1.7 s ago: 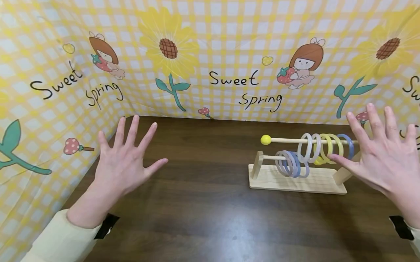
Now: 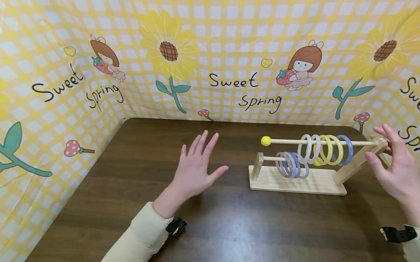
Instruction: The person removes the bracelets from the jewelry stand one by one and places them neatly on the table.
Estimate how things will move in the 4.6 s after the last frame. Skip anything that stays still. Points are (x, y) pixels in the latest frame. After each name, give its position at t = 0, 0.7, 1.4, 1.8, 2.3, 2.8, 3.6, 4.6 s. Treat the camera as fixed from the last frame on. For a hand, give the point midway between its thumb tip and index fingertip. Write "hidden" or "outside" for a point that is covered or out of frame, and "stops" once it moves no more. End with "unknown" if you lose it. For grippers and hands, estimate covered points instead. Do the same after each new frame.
white translucent bangle: (305, 149) (305, 149) (305, 149) (305, 149) (305, 149) (305, 149) (298, 149) (274, 147)
left hand: (216, 150) (241, 156) (268, 165) (284, 163) (294, 157) (300, 159) (290, 158) (262, 155)

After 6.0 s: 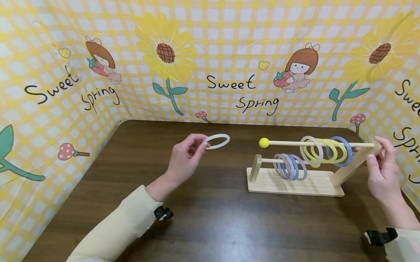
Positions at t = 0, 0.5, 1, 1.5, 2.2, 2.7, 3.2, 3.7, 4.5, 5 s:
white translucent bangle: (217, 141) (195, 143) (177, 137) (164, 141) (157, 149) stops
left hand: (202, 143) (182, 139) (164, 133) (154, 134) (149, 141) (150, 145) (150, 144) (151, 144) (190, 142) (226, 164)

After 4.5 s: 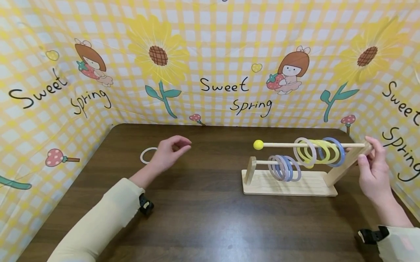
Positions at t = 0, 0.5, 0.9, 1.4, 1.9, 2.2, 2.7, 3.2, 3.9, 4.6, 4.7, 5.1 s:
pale pink translucent bangle: (305, 152) (305, 152) (305, 152) (305, 152) (305, 152) (305, 152) (304, 153) (296, 153) (281, 154) (263, 153) stops
left hand: (184, 145) (221, 167) (243, 175) (266, 168) (290, 166) (296, 163) (301, 166) (290, 166) (275, 166) (256, 165) (254, 164) (247, 158)

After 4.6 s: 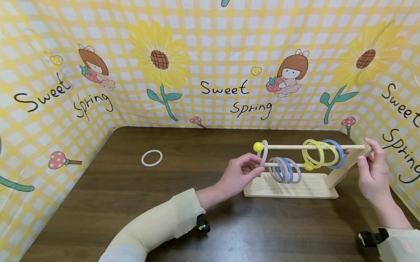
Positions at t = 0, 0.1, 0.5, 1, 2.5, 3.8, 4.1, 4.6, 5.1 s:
pale pink translucent bangle: (263, 154) (262, 154) (261, 152) (258, 143) (193, 137) (175, 155) stops
left hand: (256, 166) (254, 165) (247, 160) (241, 148) (180, 132) (168, 146) stops

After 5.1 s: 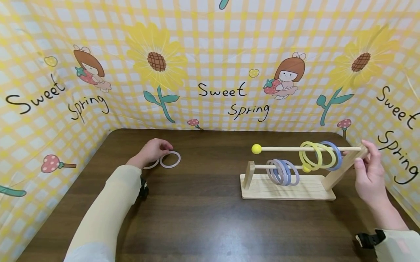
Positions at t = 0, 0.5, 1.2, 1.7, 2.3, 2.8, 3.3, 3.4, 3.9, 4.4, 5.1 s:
yellow bangle: (311, 156) (311, 156) (311, 156) (311, 156) (311, 156) (311, 156) (303, 157) (300, 157) (292, 157) (281, 156) (266, 155)
left hand: (165, 150) (187, 147) (236, 168) (275, 172) (300, 168) (308, 169) (298, 168) (296, 168) (286, 168) (274, 167) (257, 165)

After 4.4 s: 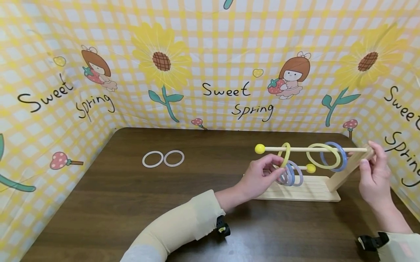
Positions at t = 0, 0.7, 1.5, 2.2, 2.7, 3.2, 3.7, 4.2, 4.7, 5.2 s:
yellow bangle: (284, 156) (269, 154) (265, 154) (255, 147) (235, 142) (218, 146) (203, 145) (198, 153) (196, 154) (195, 157)
left hand: (277, 167) (260, 165) (250, 160) (239, 150) (220, 143) (204, 142) (194, 138) (190, 145) (189, 147) (188, 149)

